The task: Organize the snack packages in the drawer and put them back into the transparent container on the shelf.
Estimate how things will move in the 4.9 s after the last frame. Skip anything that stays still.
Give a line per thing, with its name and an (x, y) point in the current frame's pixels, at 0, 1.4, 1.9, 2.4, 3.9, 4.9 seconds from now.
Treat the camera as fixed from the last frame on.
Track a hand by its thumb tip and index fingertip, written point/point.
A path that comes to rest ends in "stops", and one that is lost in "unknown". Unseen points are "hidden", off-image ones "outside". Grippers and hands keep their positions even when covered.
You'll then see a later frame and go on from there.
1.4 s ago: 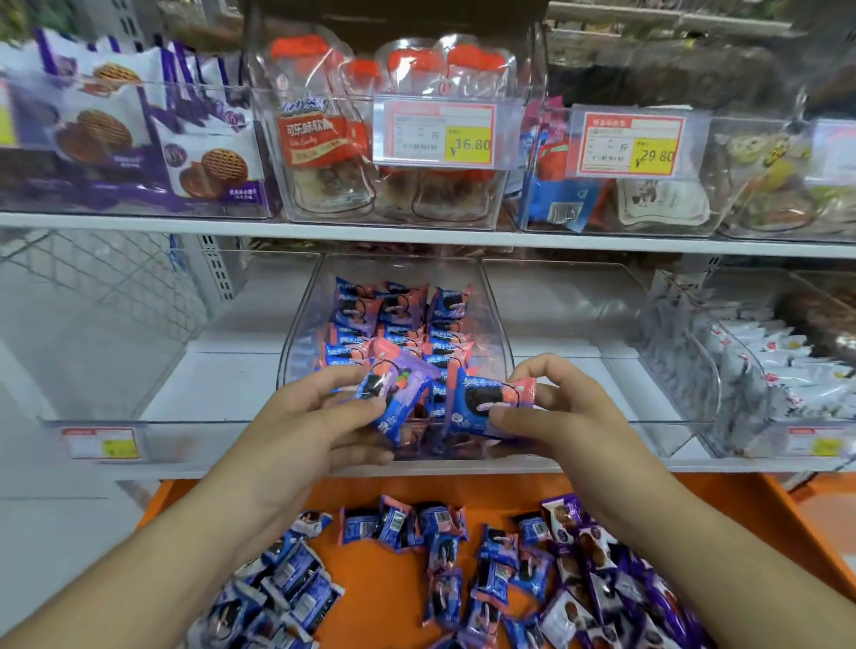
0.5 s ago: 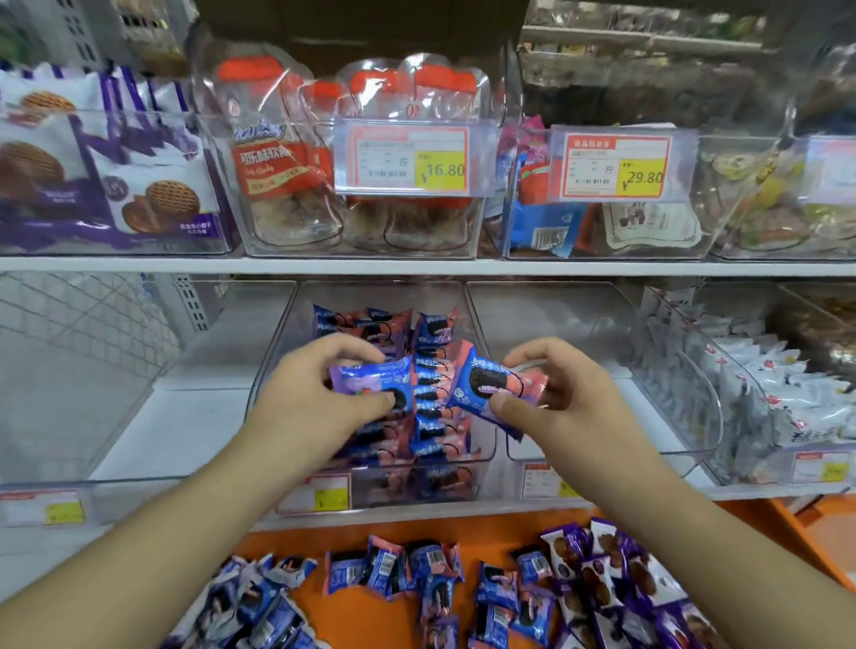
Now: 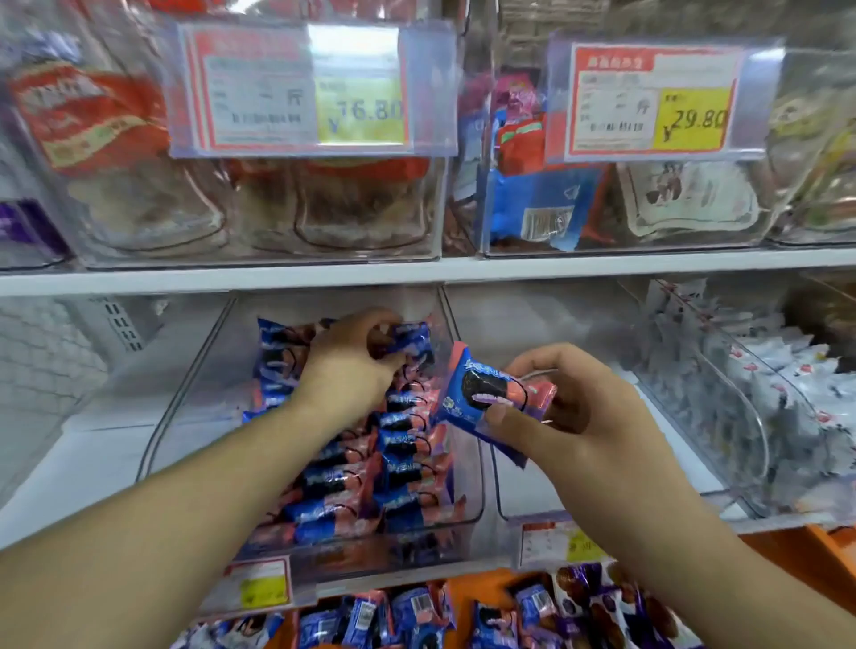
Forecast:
blue and pink Oreo packet: (490, 401) (479, 398) (394, 370) (399, 355) hidden hidden
blue and pink Oreo packet: (318, 625) (318, 625) (318, 625) (318, 625) (355, 645) outside
blue and pink Oreo packet: hidden hidden hidden hidden (424, 620) outside
left hand: (404, 357)/(400, 327) (405, 341)/(404, 317) (385, 382)/(375, 350) (390, 371)/(383, 337) outside/(357, 619) outside
right hand: (491, 411)/(509, 391) (474, 416)/(492, 395) (459, 432)/(461, 352) (463, 436)/(464, 363) outside/(415, 609) outside

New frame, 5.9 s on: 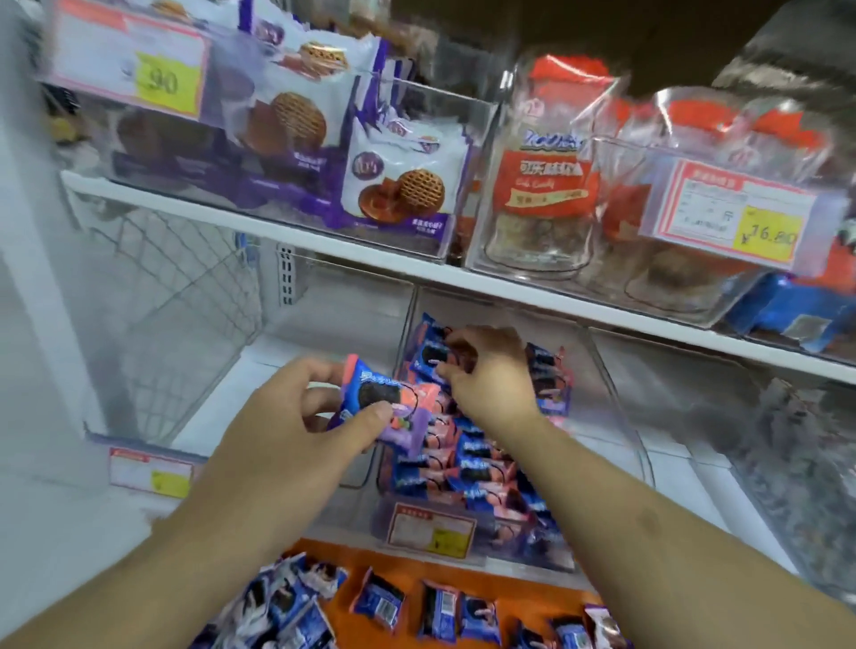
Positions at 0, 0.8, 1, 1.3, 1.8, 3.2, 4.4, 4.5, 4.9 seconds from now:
blue and pink Oreo packet: (385, 403) (489, 384) (491, 365) (479, 367) (487, 373) (487, 373) hidden hidden hidden
blue and pink Oreo packet: hidden hidden hidden hidden hidden (467, 648) (398, 412) (383, 406) (400, 401)
blue and pink Oreo packet: hidden hidden hidden hidden hidden outside (449, 374) (433, 369) (430, 372)
left hand: (389, 401)/(365, 384) (448, 419)/(429, 359) (428, 442)/(418, 352) (422, 436)/(416, 353) outside/(515, 591) outside (428, 439)/(397, 383) (404, 426)/(381, 382) (391, 413)/(382, 381)
right hand: (440, 370)/(450, 349) (480, 407)/(493, 376) (488, 381)/(493, 347) (487, 386)/(486, 360) (529, 579)/(517, 521) outside/(511, 614) (445, 389)/(462, 370) (432, 382)/(441, 361) (465, 365)/(447, 347)

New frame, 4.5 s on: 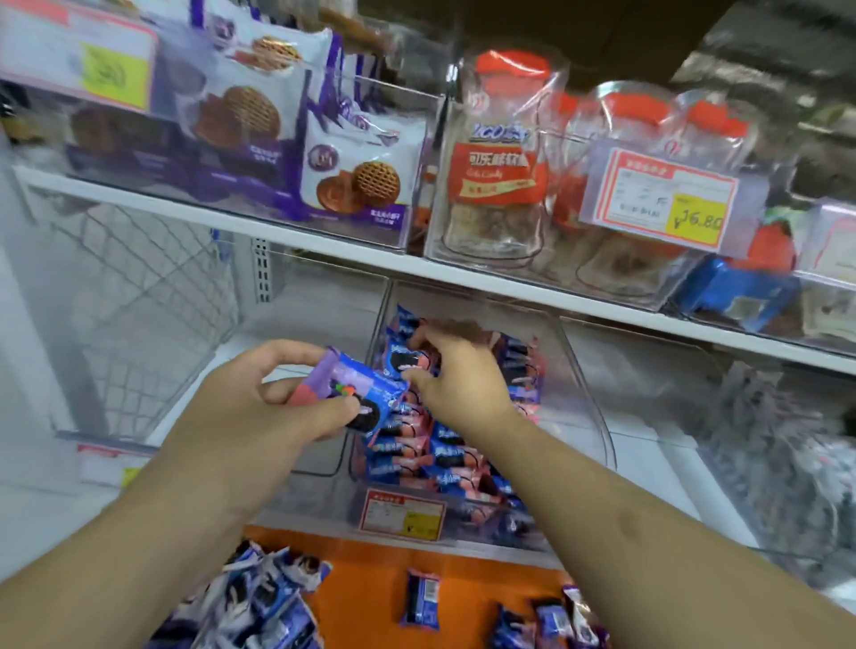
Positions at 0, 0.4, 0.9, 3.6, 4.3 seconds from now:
blue and pink Oreo packet: (350, 393) (368, 388) (424, 398) (480, 388) (480, 388)
blue and pink Oreo packet: hidden hidden hidden outside (477, 479)
blue and pink Oreo packet: hidden hidden hidden (507, 572) (518, 462)
left hand: (370, 412)/(348, 370) (359, 400)/(350, 370) (423, 434)/(411, 390) outside/(489, 632) (473, 491)/(457, 447)
right hand: (406, 372)/(414, 352) (436, 355)/(419, 337) (441, 421)/(451, 381) outside/(565, 622) (569, 515)/(570, 461)

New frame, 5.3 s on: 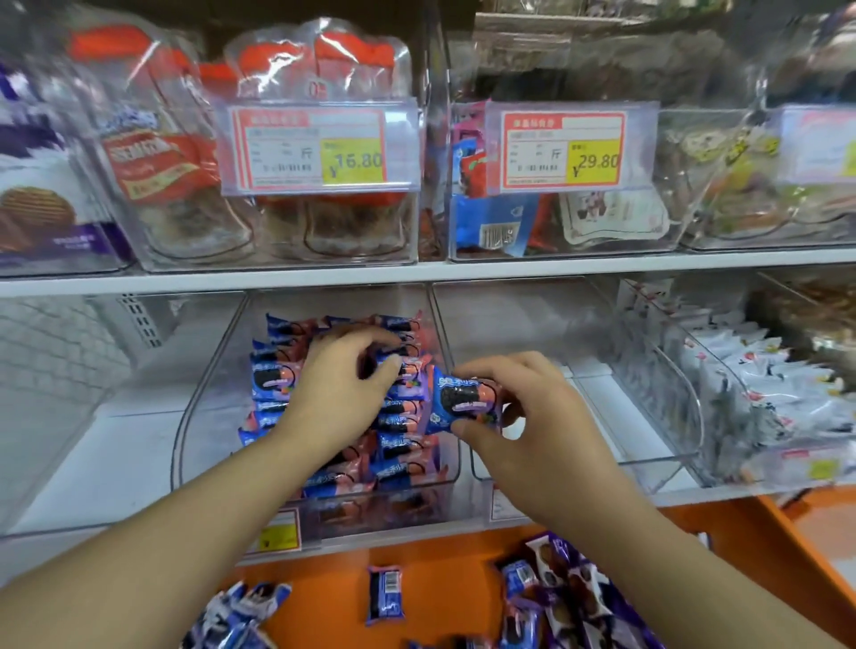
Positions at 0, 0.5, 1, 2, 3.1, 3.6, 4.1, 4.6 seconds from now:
blue and pink Oreo packet: (464, 400) (391, 381) (406, 386) (404, 390) (404, 390) hidden hidden hidden
blue and pink Oreo packet: (385, 594) (385, 594) (385, 594) (387, 591) (296, 648) (252, 464) (241, 449) (281, 403)
blue and pink Oreo packet: (519, 578) (519, 578) (519, 578) (507, 578) (413, 630) (390, 402) (399, 410) hidden
left hand: (396, 356)/(397, 341) (379, 399)/(374, 372) (401, 396)/(394, 370) (400, 619)/(393, 562) outside/(315, 634) (254, 463)/(261, 451) (243, 452)/(244, 439) (195, 432)/(184, 387)
right hand: (458, 427)/(452, 376) (444, 443)/(442, 364) (450, 447)/(446, 369) (504, 602)/(502, 573) outside/(401, 593) (390, 416)/(388, 381) (400, 414)/(391, 393) (290, 419)/(278, 387)

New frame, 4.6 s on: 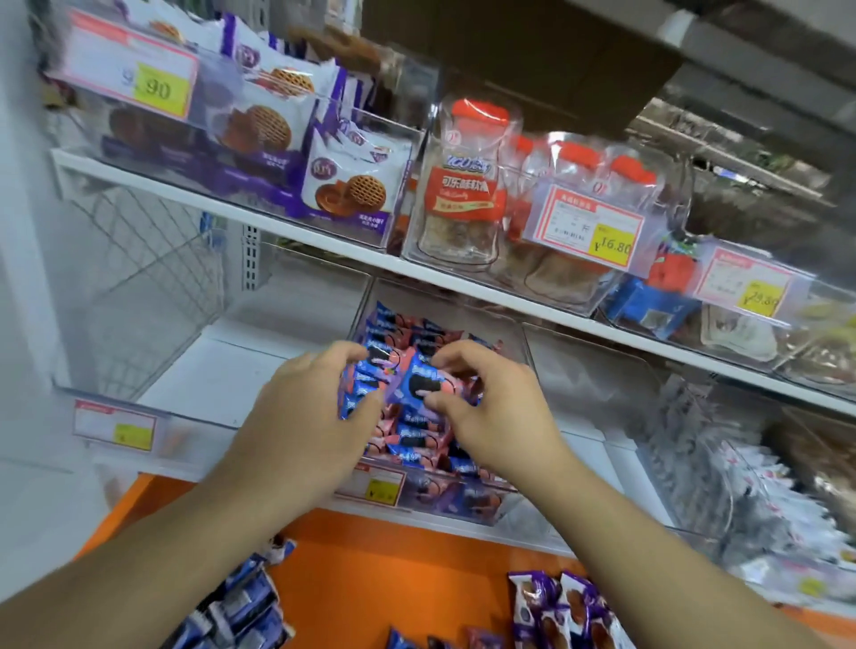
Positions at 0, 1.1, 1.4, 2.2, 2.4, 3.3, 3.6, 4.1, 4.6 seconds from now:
blue and pink Oreo packet: (428, 384) (430, 424) (430, 424) (430, 424) (430, 424) hidden hidden hidden hidden
blue and pink Oreo packet: outside outside outside (416, 581) (437, 539) (308, 370) (325, 374) (390, 367) (372, 383)
blue and pink Oreo packet: outside outside outside (492, 621) (525, 586) (378, 361) (379, 356) hidden hidden
left hand: (383, 386)/(373, 348) outside/(404, 625) outside/(408, 616) (451, 640)/(447, 578) (457, 571)/(470, 521) (323, 383)/(317, 357) (319, 374)/(318, 354) (349, 375)/(340, 318) (348, 397)/(360, 337)
right hand: (431, 399)/(434, 371) outside outside/(477, 610) (494, 623)/(481, 584) (534, 604)/(532, 562) (373, 368)/(382, 356) (384, 364)/(379, 345) (394, 378)/(401, 358) (366, 393)/(374, 361)

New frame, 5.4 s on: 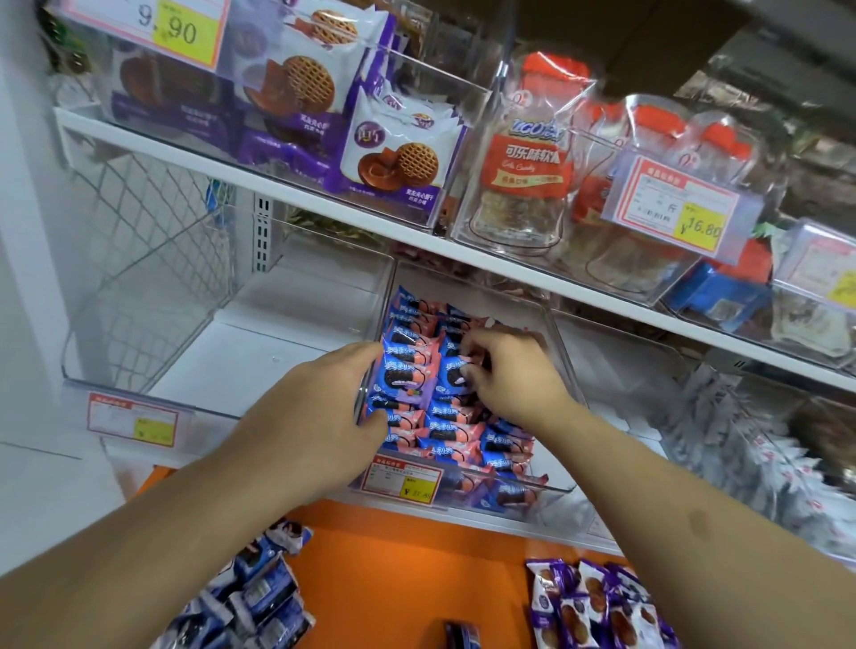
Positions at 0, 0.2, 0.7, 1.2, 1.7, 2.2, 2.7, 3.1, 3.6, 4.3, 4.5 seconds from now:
blue and pink Oreo packet: outside outside outside outside outside (454, 621) (450, 468) (420, 443) (418, 411) (468, 396) (494, 381)
blue and pink Oreo packet: (461, 636) (461, 636) (461, 636) (463, 645) (457, 634) (518, 547) (505, 456) (521, 440) (458, 388) hidden hidden
left hand: (394, 403)/(398, 337) (394, 403)/(397, 336) (430, 498)/(438, 445) outside outside (455, 642)/(454, 571) (459, 492)/(460, 436) (426, 450)/(413, 426) (418, 404)/(409, 382) (474, 416)/(449, 389) (435, 422)/(430, 378)
right hand: (467, 366)/(462, 355) (466, 370)/(468, 366) (491, 564)/(483, 512) outside/(464, 616) outside/(464, 623) (555, 582)/(540, 553) (554, 506)/(563, 462) (547, 455)/(545, 419) (470, 388)/(466, 367) (465, 422)/(467, 414) (496, 397)/(517, 378)

